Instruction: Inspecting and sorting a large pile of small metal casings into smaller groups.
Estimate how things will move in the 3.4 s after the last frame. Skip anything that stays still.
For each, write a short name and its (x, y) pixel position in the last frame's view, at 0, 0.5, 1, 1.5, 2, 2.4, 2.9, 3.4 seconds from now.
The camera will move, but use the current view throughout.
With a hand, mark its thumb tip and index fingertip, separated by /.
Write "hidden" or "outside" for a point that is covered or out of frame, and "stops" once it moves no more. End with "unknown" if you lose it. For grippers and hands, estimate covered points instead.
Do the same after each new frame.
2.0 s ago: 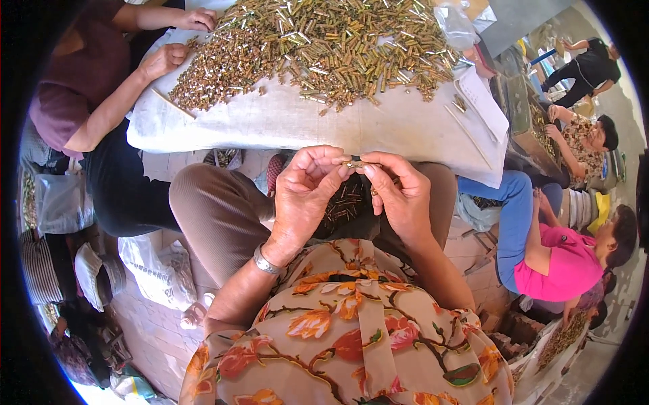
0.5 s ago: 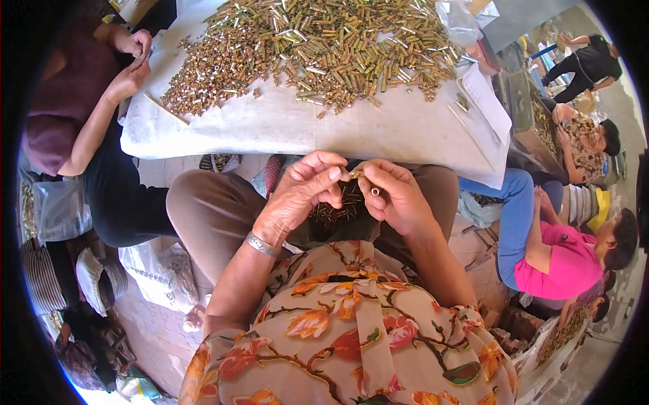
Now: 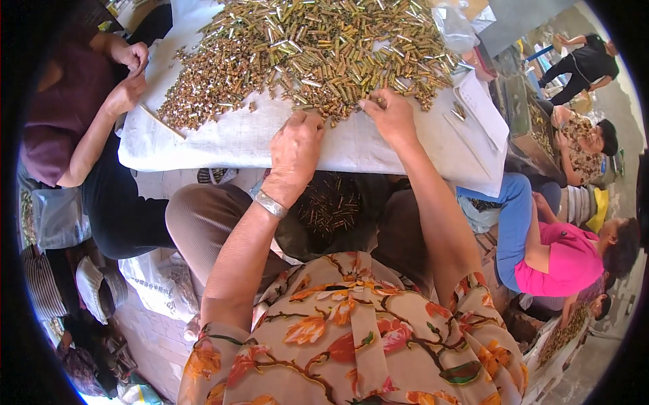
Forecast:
brass metal casing: hidden (358, 148) (352, 182) (352, 189) (359, 196) (349, 201) hidden hidden
left hand: (320, 131)/(316, 125) (321, 155)/(325, 148) (334, 188)/(338, 178) (336, 194)/(336, 182) (344, 207)/(350, 191) (334, 204)/(342, 196) (314, 153)/(316, 146) (293, 114)/(297, 109)
right hand: (367, 101)/(373, 101) (366, 137)/(364, 137) (370, 183)/(372, 174) (369, 196)/(370, 183) (376, 196)/(369, 189) (364, 197)/(358, 189) (354, 133)/(347, 146) (326, 118)/(336, 117)

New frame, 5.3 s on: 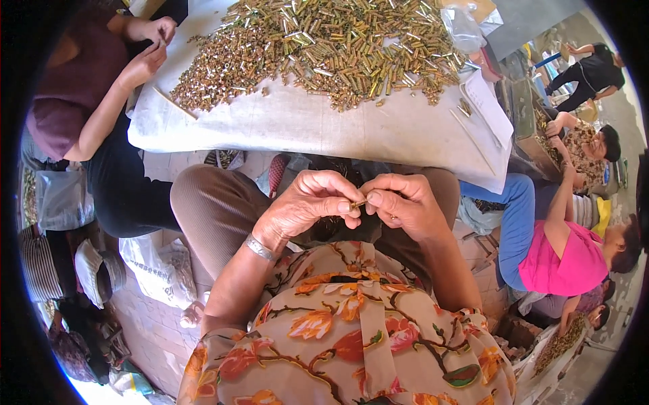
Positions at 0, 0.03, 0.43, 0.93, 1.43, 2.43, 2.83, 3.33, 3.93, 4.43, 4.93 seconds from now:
brass metal casing: hidden hidden hidden hidden hidden (366, 169) (366, 173) (369, 203) hidden hidden hidden
brass metal casing: hidden hidden hidden hidden hidden hidden hidden hidden hidden (375, 165) (365, 179)
left hand: (347, 200)/(356, 193) (346, 204)/(355, 197) (340, 195)/(350, 190) (343, 162)/(351, 155) (333, 113)/(336, 105) (350, 173)/(354, 162) (351, 178)/(355, 167) (358, 200)/(364, 196) (339, 110)/(334, 105) (340, 165)/(343, 159) (352, 185)/(351, 171)
right hand: (375, 192)/(364, 190) (374, 193)/(363, 192) (370, 192)/(358, 192) (379, 165)/(371, 179) (367, 88)/(378, 81) (377, 176)/(376, 165) (379, 176)/(377, 165) (379, 191)/(368, 196) (387, 89)/(392, 89) (387, 164)/(379, 161) (381, 187)/(379, 174)

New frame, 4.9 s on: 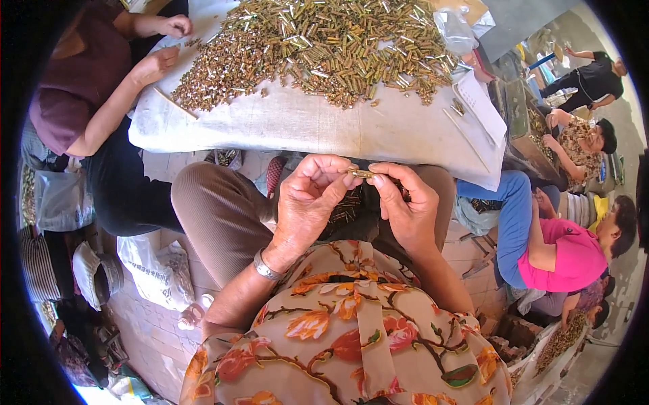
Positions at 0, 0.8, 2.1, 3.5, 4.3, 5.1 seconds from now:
brass metal casing: hidden hidden hidden (357, 167) (357, 171) (356, 182)
left hand: (348, 178)/(347, 165) (348, 188)/(351, 174) (342, 111)/(343, 108) (341, 173)/(344, 162) (341, 178)/(344, 167) (342, 190)/(348, 179)
right hand: (377, 181)/(374, 168) (381, 184)/(373, 176) (364, 98)/(367, 96) (371, 173)/(366, 160) (372, 175)/(364, 163) (374, 179)/(361, 177)

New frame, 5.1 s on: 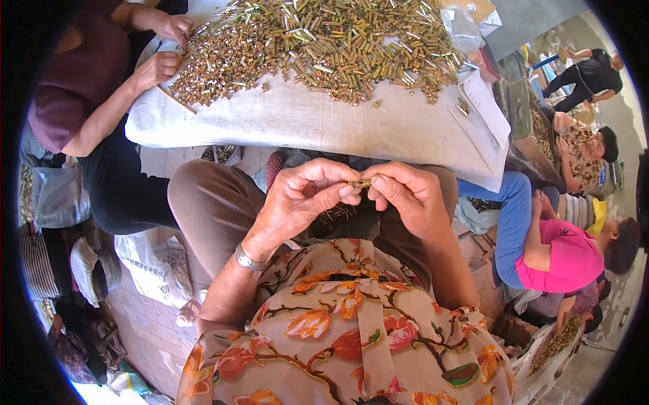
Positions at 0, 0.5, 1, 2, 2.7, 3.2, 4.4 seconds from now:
brass metal casing: (361, 183) (358, 174) (354, 177) (352, 178) (359, 159) (361, 158) hidden
left hand: (347, 191)/(353, 180) (340, 177)/(348, 170) (335, 178)/(345, 171) (333, 180)/(340, 175) (348, 166)/(352, 155) (345, 164)/(350, 151) (268, 95)/(265, 89)
right hand: (379, 180)/(366, 178) (378, 169)/(363, 169) (369, 167)/(356, 174) (364, 167)/(354, 178) (373, 161)/(365, 155) (376, 159)/(367, 152) (324, 91)/(324, 87)

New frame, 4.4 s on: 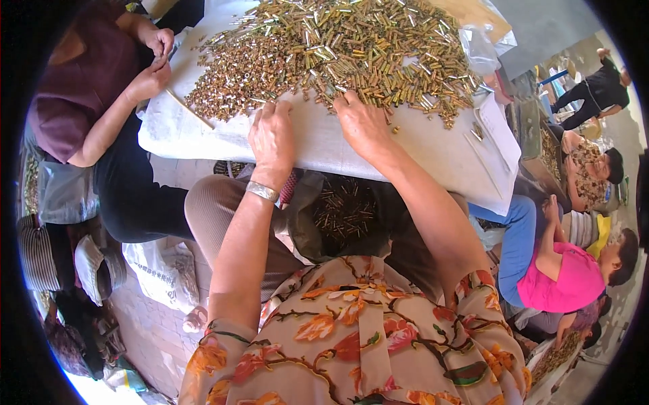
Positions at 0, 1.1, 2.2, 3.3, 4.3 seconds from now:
brass metal casing: hidden (384, 200) (379, 239) hidden hidden
left hand: (288, 114)/(285, 107) (368, 205)/(372, 189) (370, 245)/(380, 221) (353, 170)/(354, 165) (348, 135)/(347, 127)
right hand: (345, 112)/(344, 108) (398, 207)/(394, 195) (394, 235)/(380, 233) (408, 171)/(395, 173) (390, 153)/(388, 143)

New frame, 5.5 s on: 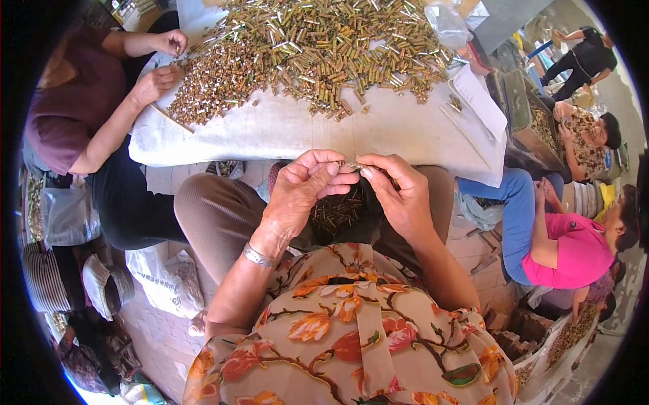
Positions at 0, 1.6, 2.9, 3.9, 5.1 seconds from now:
brass metal casing: hidden (362, 111) (356, 169) (351, 222) hidden
left hand: (333, 164)/(343, 159) (316, 124)/(311, 120) (334, 179)/(329, 164) (343, 230)/(351, 219) (330, 150)/(331, 144)
right hand: (371, 170)/(366, 159) (362, 121)/(357, 125) (364, 172)/(365, 162) (361, 210)/(350, 212) (369, 146)/(362, 144)

